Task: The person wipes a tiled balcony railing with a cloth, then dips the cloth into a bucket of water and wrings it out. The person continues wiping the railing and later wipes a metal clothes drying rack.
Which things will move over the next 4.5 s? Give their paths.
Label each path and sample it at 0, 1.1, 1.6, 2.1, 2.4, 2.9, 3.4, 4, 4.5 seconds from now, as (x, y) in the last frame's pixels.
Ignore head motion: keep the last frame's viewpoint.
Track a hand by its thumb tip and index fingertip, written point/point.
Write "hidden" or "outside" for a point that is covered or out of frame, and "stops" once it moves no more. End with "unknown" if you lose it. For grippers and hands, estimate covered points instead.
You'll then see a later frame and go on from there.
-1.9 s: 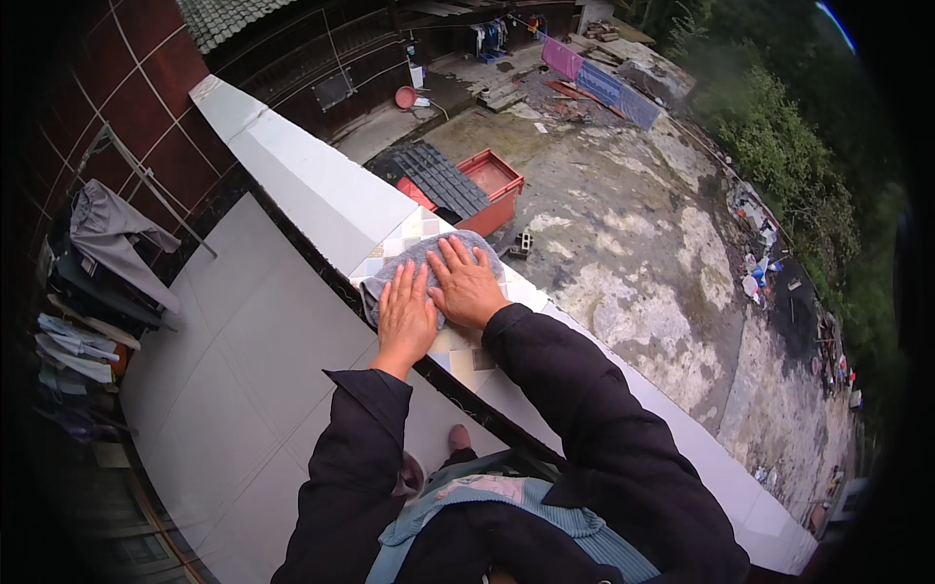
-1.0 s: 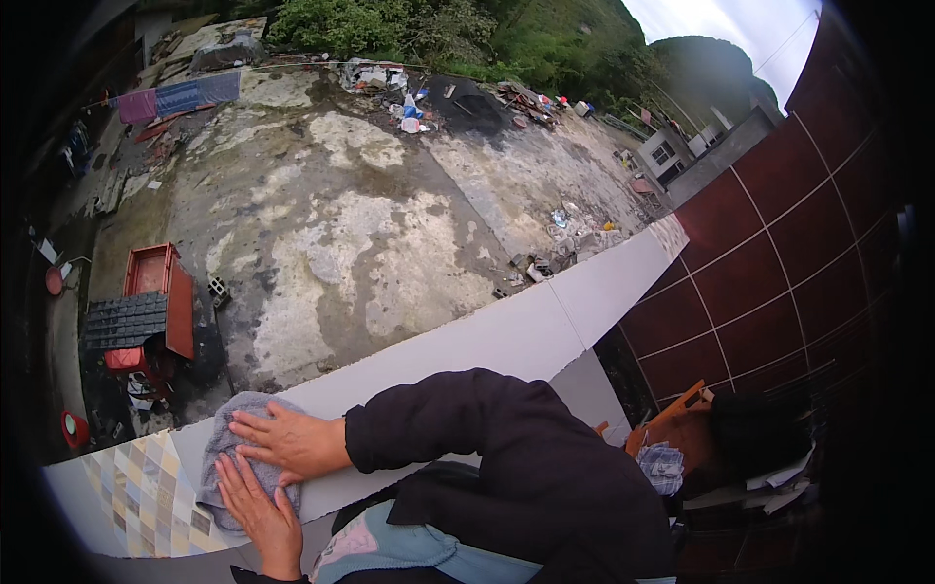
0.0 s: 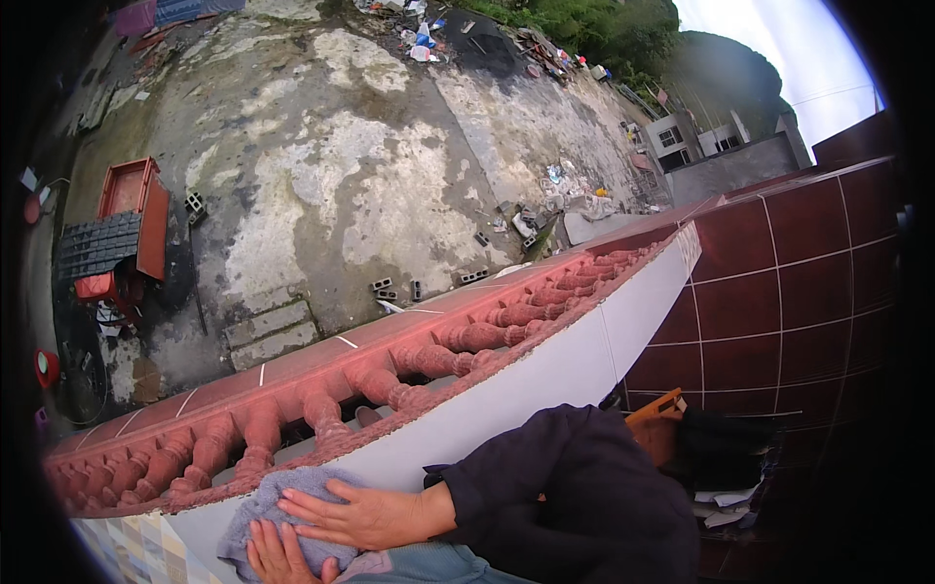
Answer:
grey cleaning cloth: (291, 515) (294, 520) (254, 516) (176, 531) (181, 534) (244, 505) (312, 468) (174, 543) (120, 535)
left hand: (333, 557)/(282, 522) (348, 558)/(297, 527) (312, 547)/(253, 514) (218, 557)/(163, 536) (226, 555)/(171, 537) (294, 524)/(232, 504) (375, 493)/(317, 455) (213, 547)/(165, 541) (150, 538)/(115, 534)
right hand: (341, 541)/(294, 520) (354, 538)/(303, 522) (337, 548)/(264, 515) (231, 548)/(172, 529) (238, 543)/(180, 530) (319, 512)/(254, 500) (398, 488)/(337, 456) (223, 543)/(170, 530) (150, 538)/(112, 520)

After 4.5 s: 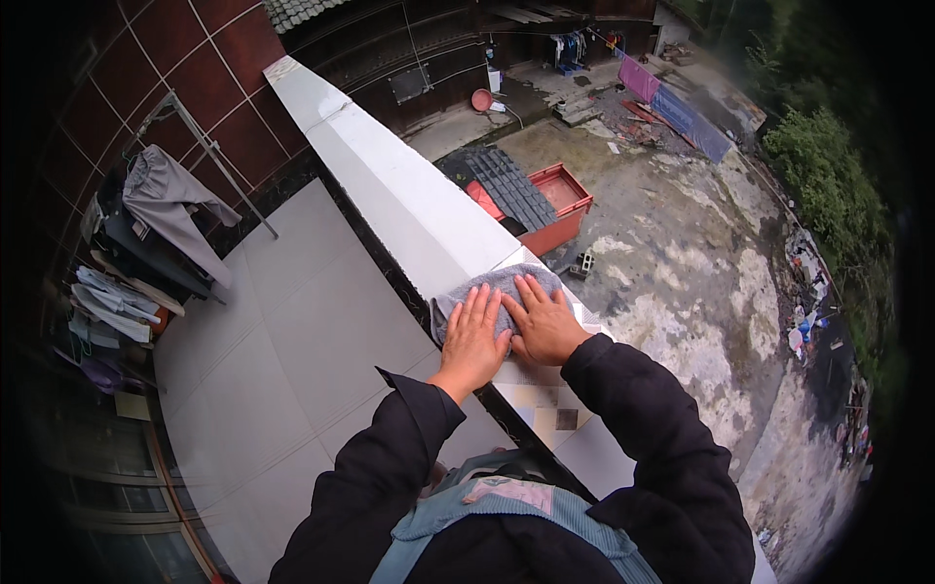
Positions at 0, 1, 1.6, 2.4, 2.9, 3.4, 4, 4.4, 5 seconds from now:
grey cleaning cloth: (494, 298) (441, 249) (464, 280) (383, 166) (393, 177) (475, 240) (464, 278) (395, 204) (387, 167)
left hand: (505, 334)/(495, 293) (444, 289)/(435, 247) (461, 325)/(460, 275) unknown
right hand: (514, 337)/(507, 292) (455, 287)/(446, 246) (471, 319)/(469, 275) (390, 182)/(389, 161) (403, 193)/(402, 173) (487, 275)/(493, 240) (468, 321)/(479, 272) (401, 237)/(402, 200) (390, 191)/(396, 161)

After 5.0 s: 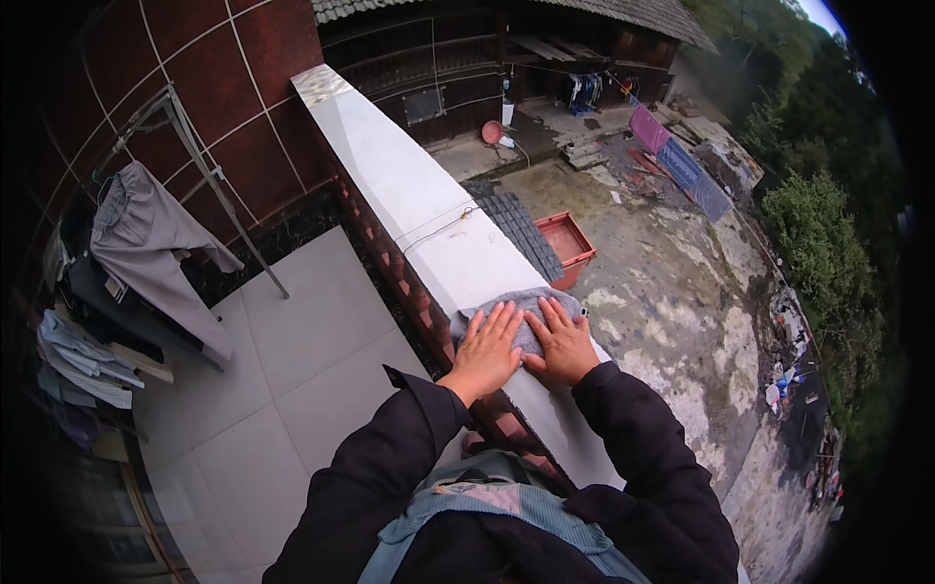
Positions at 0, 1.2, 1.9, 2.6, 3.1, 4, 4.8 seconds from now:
grey cleaning cloth: (519, 320) (480, 291) (482, 270) (475, 289) (472, 264) (551, 272) (395, 266)
right hand: (525, 359)/(531, 313) (472, 332)/(490, 289) (454, 311)/(484, 271) (470, 321)/(477, 294) (489, 289)/(488, 255) (575, 260)/(569, 249) (411, 290)/(393, 265)

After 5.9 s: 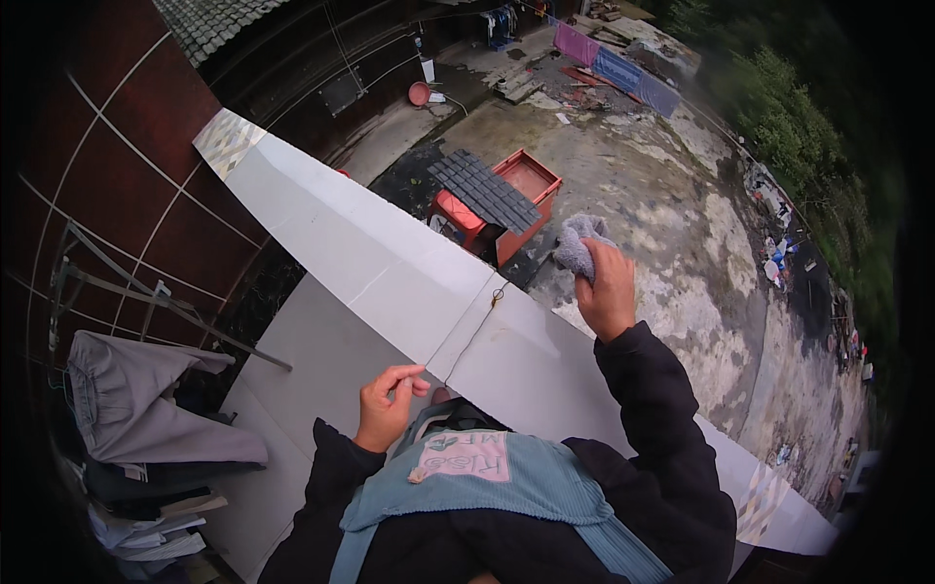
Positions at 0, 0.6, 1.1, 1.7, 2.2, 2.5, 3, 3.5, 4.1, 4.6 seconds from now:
grey cleaning cloth: (581, 247) (487, 281) (418, 358) (455, 365) (506, 366) (486, 366) (501, 341) (521, 337) (536, 316) (553, 343)
left hand: (408, 378)/(423, 369) (411, 385)/(425, 375) (367, 380)/(374, 365) (352, 382)/(358, 366) (372, 379)/(380, 366) (399, 377)/(410, 365) (405, 365)/(418, 354) (408, 367)/(418, 355) (412, 363)/(424, 351) (421, 358)/(435, 348)
right hand: (578, 277)/(579, 245) (461, 325)/(467, 321) (409, 397)/(407, 387) (455, 392)/(444, 381) (508, 384)/(501, 367) (474, 391)/(466, 373) (494, 358)/(490, 341) (545, 348)/(541, 328) (542, 357)/(540, 316) (536, 389)/(552, 364)

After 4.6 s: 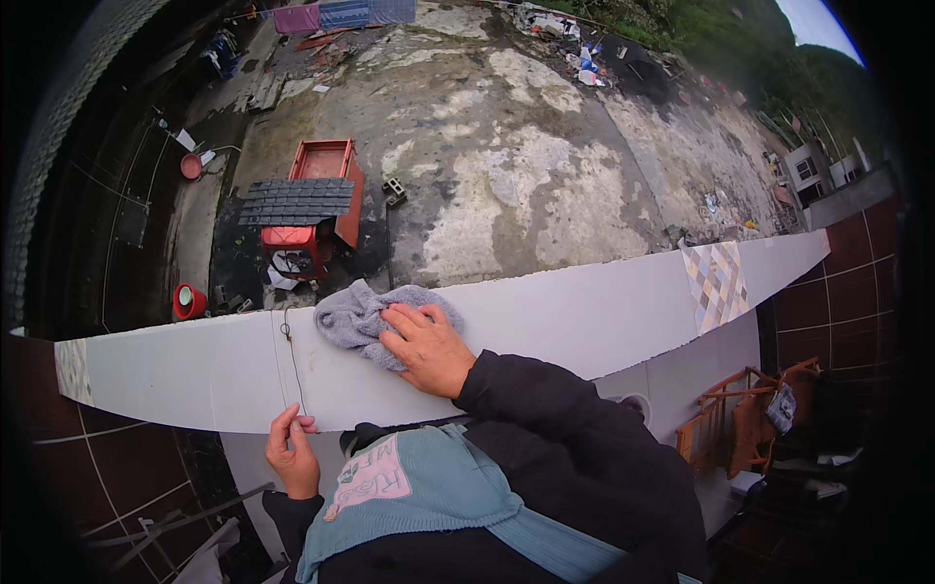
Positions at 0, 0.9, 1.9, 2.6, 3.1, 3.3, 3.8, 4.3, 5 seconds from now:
grey cleaning cloth: (377, 320) (632, 259) (331, 443) (313, 417) (377, 290) (378, 297) (373, 352) (473, 381) (535, 291)
left hand: (296, 421)/(296, 404) (318, 408)/(323, 393) (301, 467)/(296, 454) (281, 459)/(266, 443) (282, 431)/(275, 416) (270, 422)/(266, 408) (289, 402)/(289, 391) (319, 401)/(313, 380) (307, 391)/(308, 377)
right hand: (399, 366)/(390, 338) (619, 291)/(632, 264) (350, 460)/(331, 449) (320, 408)/(319, 402) (367, 322)/(358, 293) (370, 327)/(358, 303) (384, 401)/(364, 382) (476, 388)/(478, 369) (522, 290)/(535, 265)

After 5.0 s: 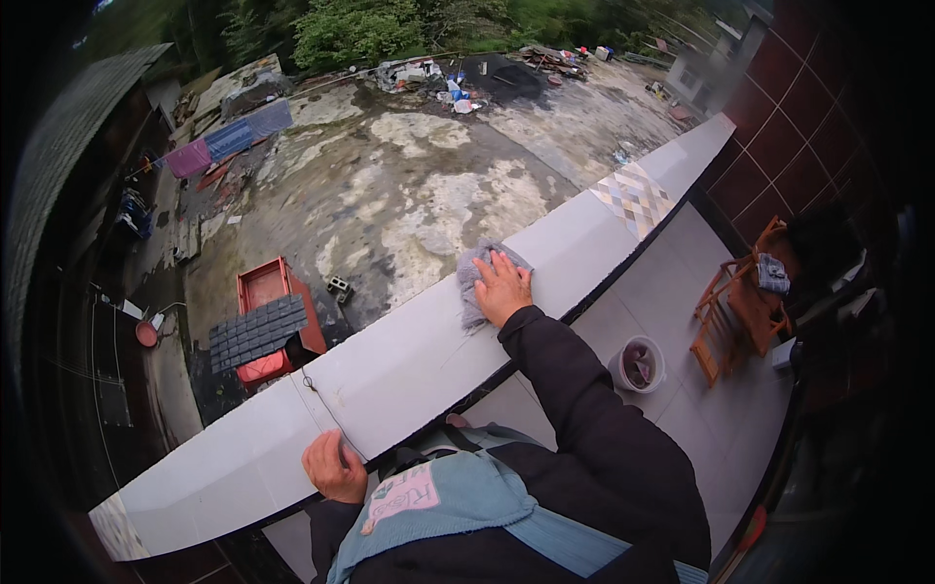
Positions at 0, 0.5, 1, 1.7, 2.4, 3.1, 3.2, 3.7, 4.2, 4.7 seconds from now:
grey cleaning cloth: (489, 282) (638, 295) (616, 235) (531, 225) (330, 326) (294, 398) (292, 398) (287, 368) (290, 367) (298, 382)
left hand: (341, 450)/(336, 433) (340, 453)/(336, 435) (343, 455)/(337, 437) (354, 454)/(343, 436) (358, 450)/(351, 436) (335, 488)/(328, 481) (328, 491)/(320, 485) (306, 529)/(300, 524) (298, 563)/(289, 559) (229, 550)/(221, 544)
right hand: (478, 286)/(479, 262) (648, 279)/(648, 286) (616, 221)/(620, 220) (530, 222)/(531, 214) (334, 290)/(319, 306) (310, 442)/(289, 406) (305, 441)/(282, 405) (271, 387)/(264, 354) (279, 382)/(271, 351) (298, 397)/(286, 365)

